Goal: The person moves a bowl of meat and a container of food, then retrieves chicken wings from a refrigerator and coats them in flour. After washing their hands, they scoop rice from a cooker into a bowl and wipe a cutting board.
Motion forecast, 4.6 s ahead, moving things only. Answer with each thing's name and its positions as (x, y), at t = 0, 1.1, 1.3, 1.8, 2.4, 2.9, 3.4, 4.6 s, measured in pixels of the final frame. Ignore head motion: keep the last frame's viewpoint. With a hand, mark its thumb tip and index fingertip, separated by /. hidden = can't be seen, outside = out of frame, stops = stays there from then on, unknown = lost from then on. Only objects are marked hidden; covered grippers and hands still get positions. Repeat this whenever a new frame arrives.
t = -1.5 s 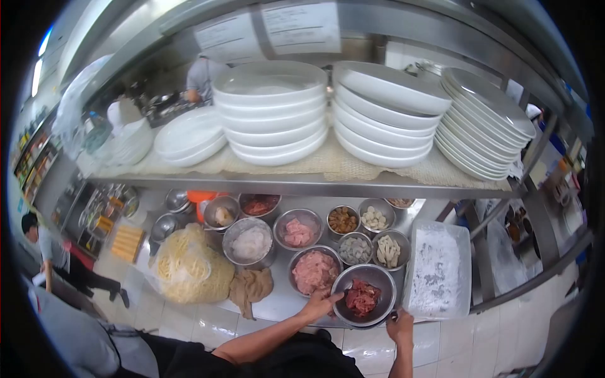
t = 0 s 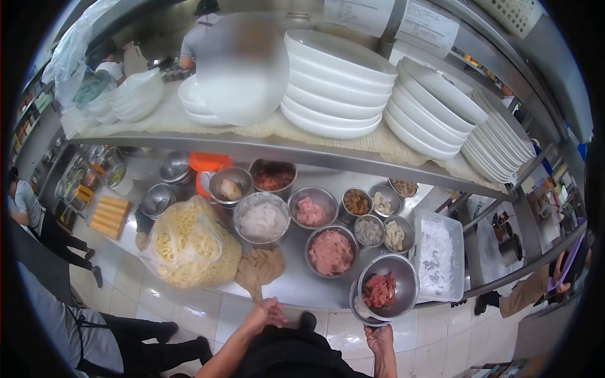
stacked steel bowls of red meat: (386, 288) (129, 234) (129, 208) (146, 146) (155, 161) (152, 154) (150, 147) (150, 147)
white tub of yellow food: hidden hidden hidden hidden hidden hidden (117, 164) outside
left hand: (274, 296)/(281, 306) (103, 298)/(109, 298) (97, 283)/(103, 284) (85, 218)/(89, 220) (136, 143)/(136, 144) (130, 145)/(131, 145) (104, 163)/(107, 162) outside
right hand: (378, 315)/(372, 313) (151, 247)/(149, 251) (136, 210)/(135, 213) (150, 159)/(149, 162) (161, 163)/(160, 163) (134, 171)/(137, 172) (123, 241)/(130, 234) outside

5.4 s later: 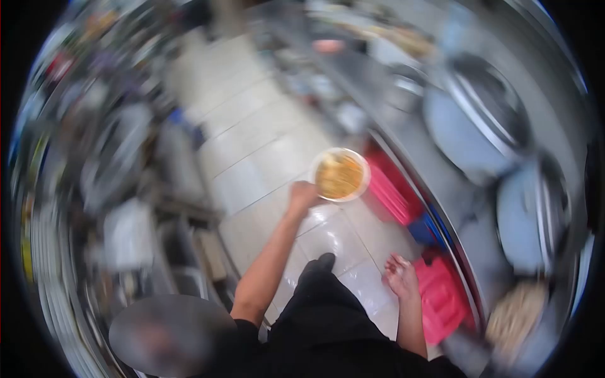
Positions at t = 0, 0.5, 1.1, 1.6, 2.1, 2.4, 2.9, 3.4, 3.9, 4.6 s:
white tub of yellow food: (340, 176) (407, 108) hidden hidden hidden hidden hidden hidden hidden hidden
left hand: (326, 189)/(322, 187) (397, 118)/(394, 107) (427, 314)/(427, 313) (416, 320)/(417, 318) (426, 371)/(426, 367) outside outside unknown
right hand: (400, 257)/(396, 255) (427, 329)/(427, 322) outside outside outside outside unknown

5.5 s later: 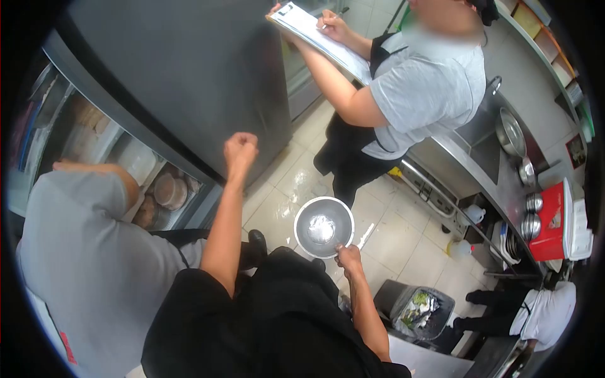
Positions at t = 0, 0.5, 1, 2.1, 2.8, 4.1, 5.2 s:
steel mixing bowl: (324, 228) (303, 171) hidden (304, 68) (299, 69) (282, 65) (276, 37)
grey refrigerator door: (184, 80) (165, 66) hidden (147, 49) (157, 178) (118, 214) (118, 214)
steel pot of raw chicken: hidden hidden hidden hidden outside outside (205, 24)
left hand: (253, 133)/(253, 135) outside unknown
right hand: (337, 242)/(335, 248) (316, 190)/(316, 196) unknown

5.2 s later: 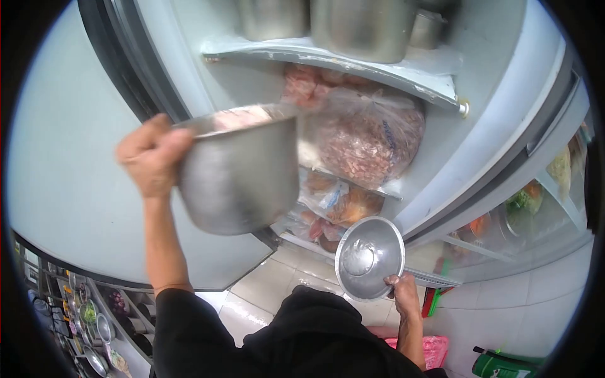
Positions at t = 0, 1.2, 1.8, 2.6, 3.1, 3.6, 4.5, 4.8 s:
steel mixing bowl: (370, 258) (233, 223) (258, 219) (256, 193) (247, 196) (247, 209) (250, 209) (253, 209)
steel pot of raw chicken: (238, 170) (275, 123) stops
handful of raw chicken wings: hidden hidden hidden (260, 109) (234, 168) (237, 201) (246, 210) (249, 210)
left hand: (186, 127)/(167, 148) (213, 239)/(218, 241) (241, 235)/(248, 237) (239, 211)/(248, 212) (231, 212)/(239, 213) (234, 226)/(241, 226) (235, 226)/(246, 227) (238, 225)/(247, 227)
right hand: (389, 276)/(384, 278) (265, 125)/(249, 114) (265, 127)/(263, 123) (259, 115)/(256, 114) (230, 166)/(226, 157) (238, 180)/(235, 170) (271, 131)/(271, 122) (278, 141)/(276, 128)

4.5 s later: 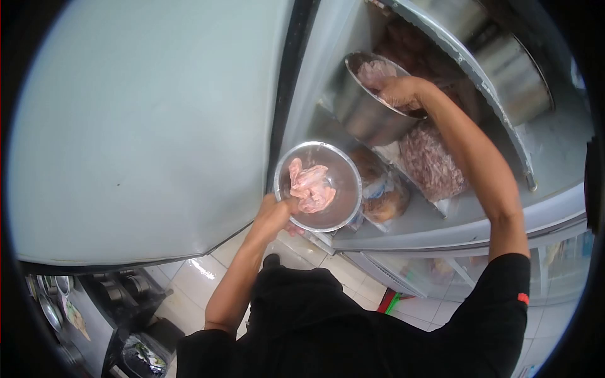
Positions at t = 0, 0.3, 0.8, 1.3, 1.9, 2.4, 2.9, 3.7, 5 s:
steel mixing bowl: (318, 186) (321, 187) (320, 192) (321, 188) (320, 180) (320, 179) (317, 180) (319, 177) (289, 249)
handful of raw chicken wings: (311, 186) (314, 187) (314, 191) (313, 187) (313, 182) (312, 183) (309, 182) (312, 183) (286, 255)
raw chicken wing: hidden hidden hidden hidden (367, 72) (319, 157) (318, 157) (328, 150) (285, 232)
handful of raw chicken wings: hidden hidden hidden hidden hidden hidden (366, 84) (372, 125) (311, 259)
left hand: (294, 204)/(300, 205) (297, 203)/(302, 206) (298, 208)/(302, 210) (302, 200)/(307, 204) (297, 203)/(303, 203) (297, 197)/(302, 200) (294, 200)/(298, 202) (293, 198)/(299, 201) (275, 277)/(281, 271)
right hand: (373, 107)/(365, 94) (374, 121)/(364, 102) (367, 127)/(359, 118) (356, 103)/(353, 99) (369, 70)/(374, 59) (377, 122)/(360, 108) (364, 112)/(353, 102) (362, 128)/(331, 109) (385, 20)/(386, 21)

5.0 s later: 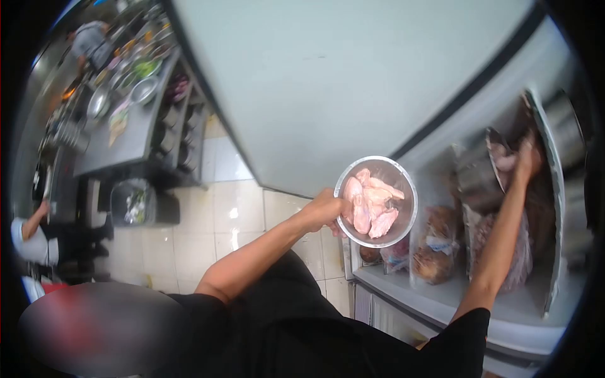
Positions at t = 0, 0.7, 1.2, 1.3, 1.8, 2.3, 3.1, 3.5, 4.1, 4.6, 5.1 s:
steel mixing bowl: (375, 201) (165, 195) (144, 198) (139, 184) (128, 132) (101, 140) (135, 55) (160, 31) outside outside outside
grey refrigerator door: (340, 85) (264, 69) (304, 125) (316, 133) (336, 179) (336, 179) hidden hidden hidden hidden hidden
handful of raw chicken wings: (370, 203) (164, 196) (143, 198) (138, 183) (127, 133) (103, 138) (134, 56) (159, 31) outside outside outside
raw chicken wing: (386, 188) (164, 181) (145, 186) (142, 171) (131, 121) (101, 130) (135, 50) (160, 28) outside outside outside
handful of raw chicken wings: (381, 222) (175, 198) (151, 197) (146, 183) (134, 133) (110, 139) (141, 52) (167, 28) outside outside outside
left hand: (349, 209)/(352, 212) (157, 212)/(160, 207) (135, 212)/(136, 208) (130, 197)/(134, 194) (118, 147)/(121, 142) (98, 151)/(100, 149) (127, 62)/(130, 63) (154, 33)/(155, 35) (185, 0)/(187, 1) outside outside
right hand: (529, 127)/(530, 131) (186, 115)/(185, 129) (257, 66)/(261, 75) (268, 72)/(269, 80) (266, 148)/(265, 156) (185, 106)/(186, 109) (219, 48)/(220, 52) (240, 31)/(241, 32) (265, 5)/(264, 6) (265, 4)/(264, 6) outside

